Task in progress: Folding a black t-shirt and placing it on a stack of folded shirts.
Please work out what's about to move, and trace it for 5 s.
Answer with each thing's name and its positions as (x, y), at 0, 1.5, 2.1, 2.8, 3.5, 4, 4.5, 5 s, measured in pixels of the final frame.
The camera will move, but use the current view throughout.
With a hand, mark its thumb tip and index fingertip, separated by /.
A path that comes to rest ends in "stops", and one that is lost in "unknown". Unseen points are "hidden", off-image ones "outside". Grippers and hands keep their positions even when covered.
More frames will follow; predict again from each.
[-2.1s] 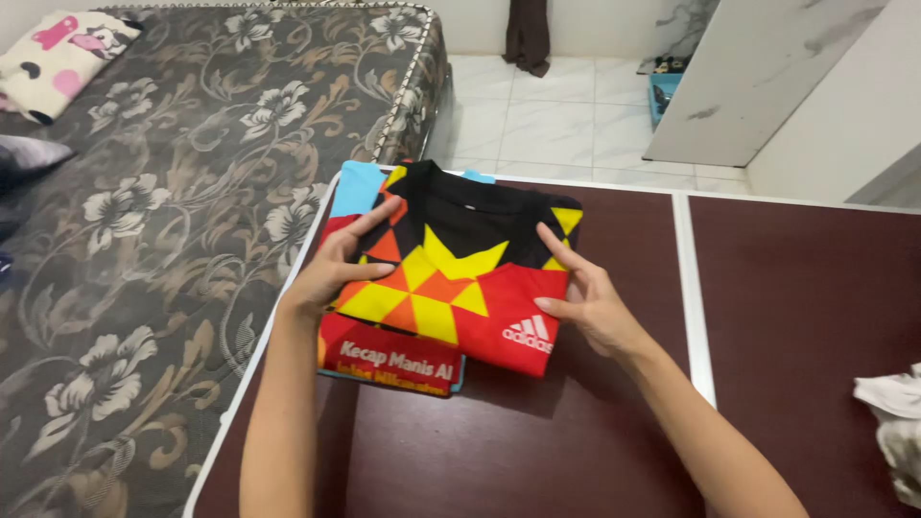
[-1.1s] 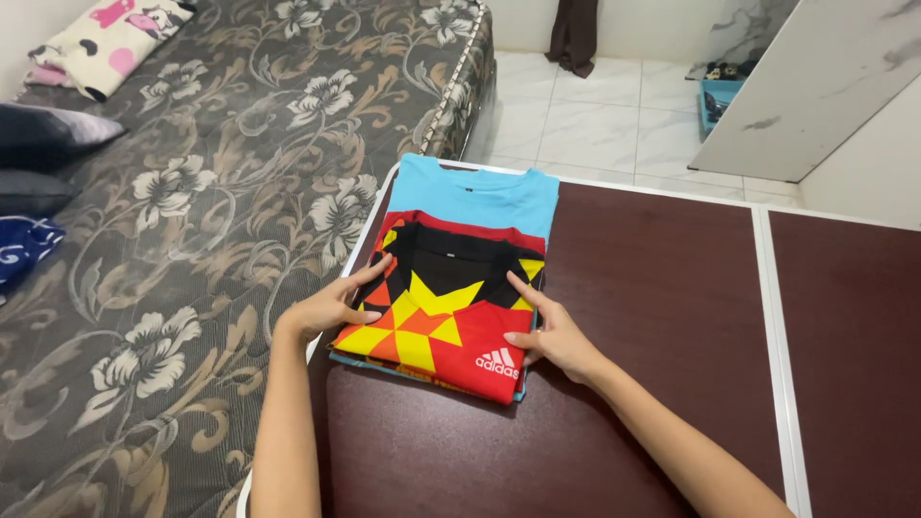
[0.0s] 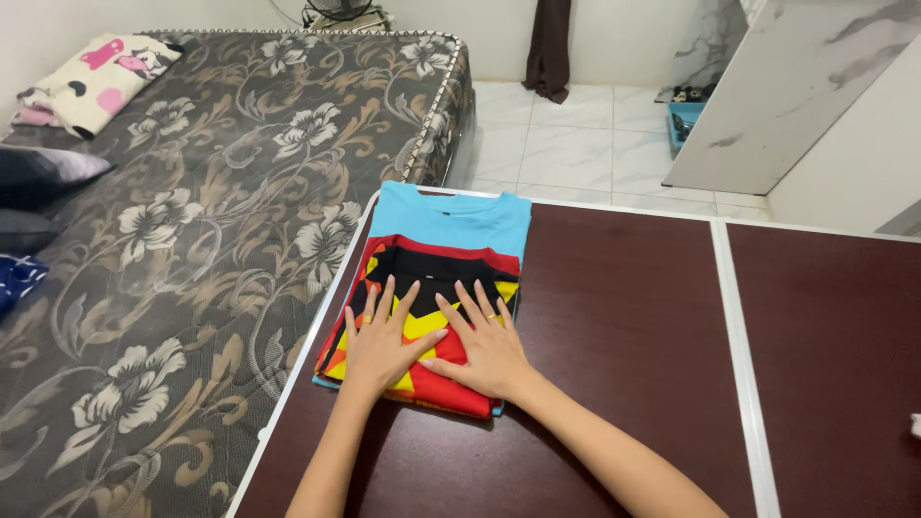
red, yellow and black Adidas jersey: (424, 331) (406, 306) stops
black garment with red panels: hidden outside outside outside outside (819, 310) (786, 326) (748, 329)
left hand: (443, 336)/(416, 282) (886, 283)/outside outside outside (794, 231)/(823, 213) (574, 212)/(570, 202) (611, 288)/(616, 256) (651, 318)/(646, 301)
right hand: (426, 365)/(439, 296) outside outside outside outside (852, 312)/(850, 268) (738, 356)/(745, 304) (758, 341)/(773, 325)

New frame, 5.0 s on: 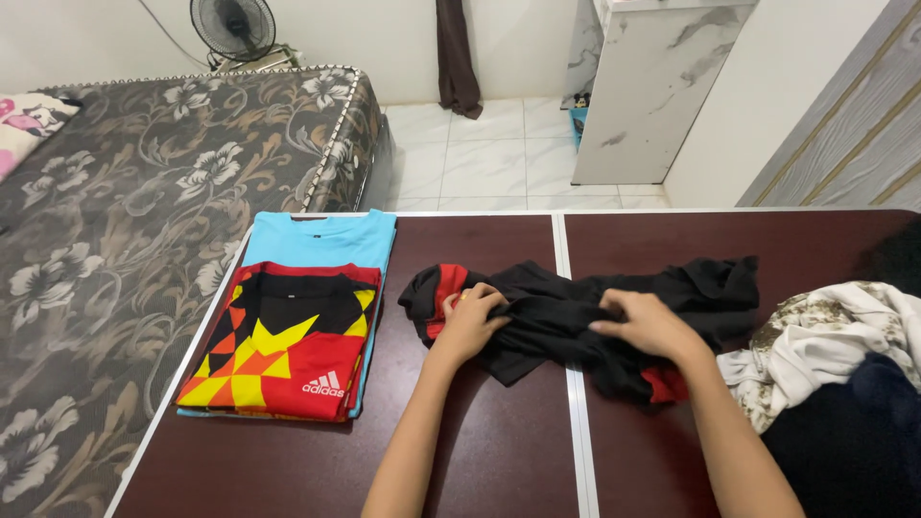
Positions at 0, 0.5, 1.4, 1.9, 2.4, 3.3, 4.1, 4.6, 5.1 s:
black garment with red panels: (576, 319) (574, 326) (598, 302) (582, 319) (582, 325) (584, 313) (583, 306) (582, 322) (583, 326)
left hand: (509, 321)/(505, 306) (492, 294)/(496, 281) (489, 323)/(491, 307) (554, 319)/(556, 315) (559, 335)/(556, 331) (494, 312)/(504, 289) (547, 329)/(547, 319) (550, 351)/(544, 346) (527, 320)/(530, 309)
right hand: (593, 328)/(607, 312) (615, 294)/(604, 275) (693, 301)/(693, 214) (650, 296)/(656, 259) (617, 316)/(620, 306) (660, 299)/(661, 274) (585, 325)/(586, 333) (604, 354)/(600, 328) (613, 318)/(613, 307)

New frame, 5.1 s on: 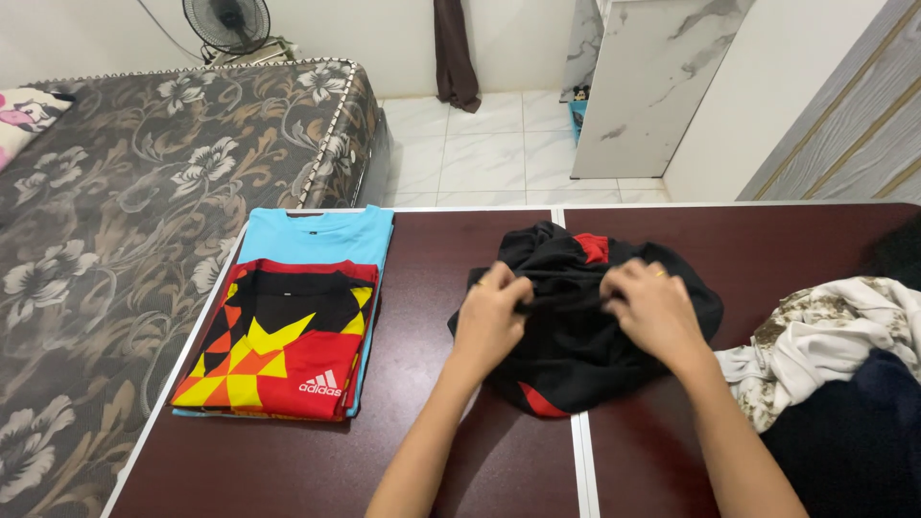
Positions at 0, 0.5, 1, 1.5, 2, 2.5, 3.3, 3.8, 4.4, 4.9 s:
black garment with red panels: (578, 319) (585, 317) (585, 330) (581, 330) (564, 392) (557, 391) (546, 377) (546, 383) (557, 376) (557, 378)
left hand: (522, 314)/(525, 303) (460, 289)/(471, 284) (416, 328)/(428, 318) (509, 301)/(512, 290) (546, 342)/(521, 314) (503, 283)/(515, 297) (442, 251)/(458, 262) (547, 304)/(528, 290) (483, 271)/(482, 253) (513, 278)/(487, 259)
right hand: (609, 312)/(609, 301) (718, 274)/(744, 264) (622, 373)/(624, 367) (579, 349)/(563, 323) (544, 429)/(539, 410) (581, 345)/(571, 322) (655, 273)/(646, 262) (594, 328)/(594, 300) (668, 253)/(670, 242) (659, 257)/(661, 242)

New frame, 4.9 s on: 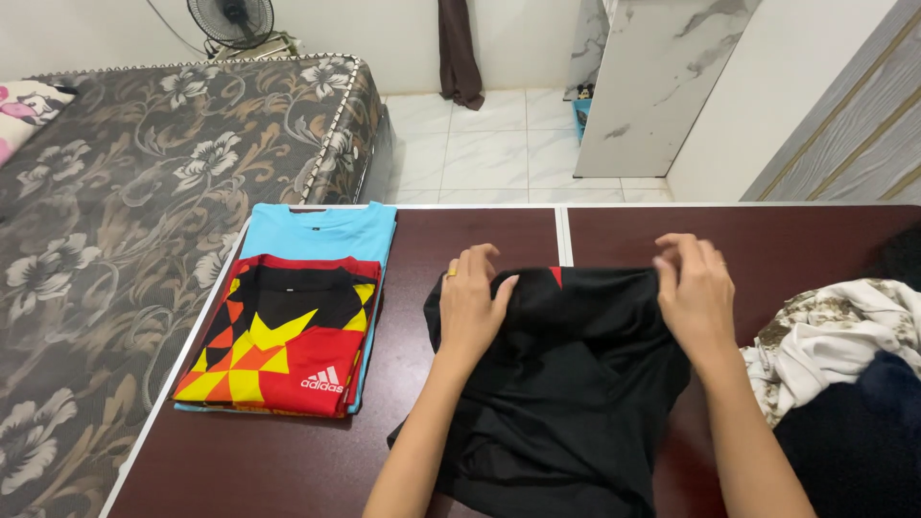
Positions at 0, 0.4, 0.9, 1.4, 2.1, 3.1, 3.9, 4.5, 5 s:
black garment with red panels: (558, 377) (550, 387) (550, 386) (558, 382) (534, 380) (543, 396) (554, 381) (560, 367) (545, 396)
left hand: (516, 276)/(489, 257) (554, 345)/(554, 324) (526, 296)/(527, 295) (487, 259)/(490, 263) (419, 241)/(433, 249) (524, 369)/(535, 330) (532, 330)/(525, 313) (516, 290)/(487, 289) (577, 334)/(589, 289)
right hand: (662, 257)/(664, 242) (583, 325)/(587, 311) (596, 311)/(599, 301) (649, 257)/(657, 256) (576, 354)/(562, 317) (601, 367)/(591, 337) (655, 272)/(652, 263) (902, 268)/(899, 244) (651, 345)/(654, 245)

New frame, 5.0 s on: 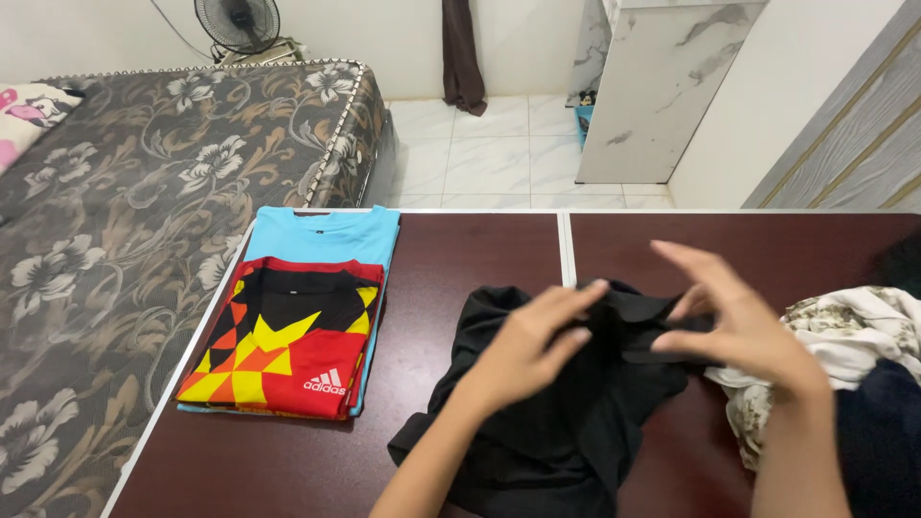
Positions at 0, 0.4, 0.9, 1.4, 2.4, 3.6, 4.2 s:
black garment with red panels: (550, 396) (588, 368) (667, 343) (659, 313) (574, 311) (598, 340) (558, 343)
left hand: (582, 334)/(594, 289) (557, 325)/(555, 260) (549, 342)/(537, 287) (488, 277)/(489, 263) (558, 367)/(592, 316) (528, 358)/(510, 329) (394, 255)/(387, 260)
right hand: (655, 345)/(658, 247) (753, 274)/(753, 264) (876, 258)/(865, 246) (843, 261)/(854, 256) (586, 362)/(566, 319) (734, 343)/(761, 326) (710, 343)/(730, 337)

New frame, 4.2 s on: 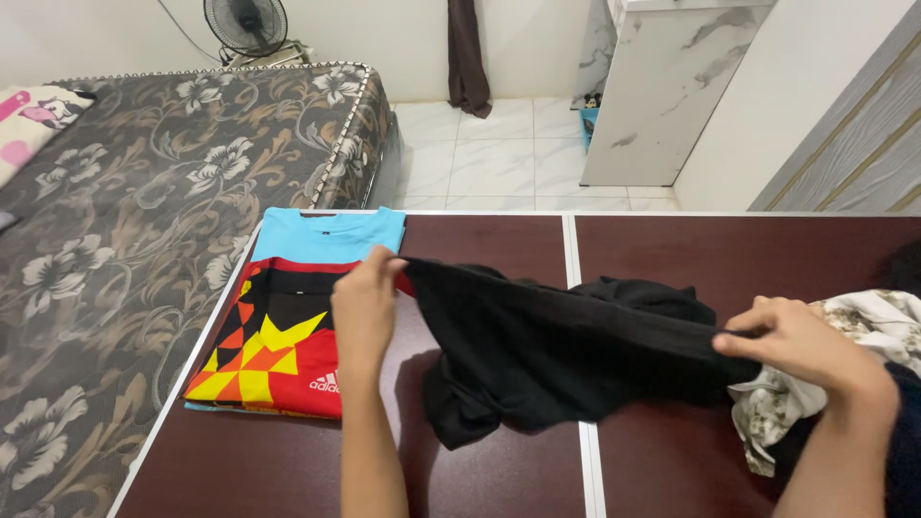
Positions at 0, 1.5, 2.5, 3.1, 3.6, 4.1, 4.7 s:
black garment with red panels: (561, 345) (597, 285) (517, 347) (518, 345) (521, 345) (520, 348) (510, 359)
left hand: (398, 257)/(391, 261) (493, 163)/(466, 144) (407, 273)/(378, 225) (378, 267)/(385, 237) (418, 275)/(376, 245) (428, 330)/(403, 278) (431, 335)/(422, 283)
right hand: (715, 347)/(735, 341) (869, 271)/(880, 271) (452, 517)/(435, 495) outside/(446, 513) (468, 494)/(458, 482) (634, 297)/(635, 281) (595, 327)/(581, 302)

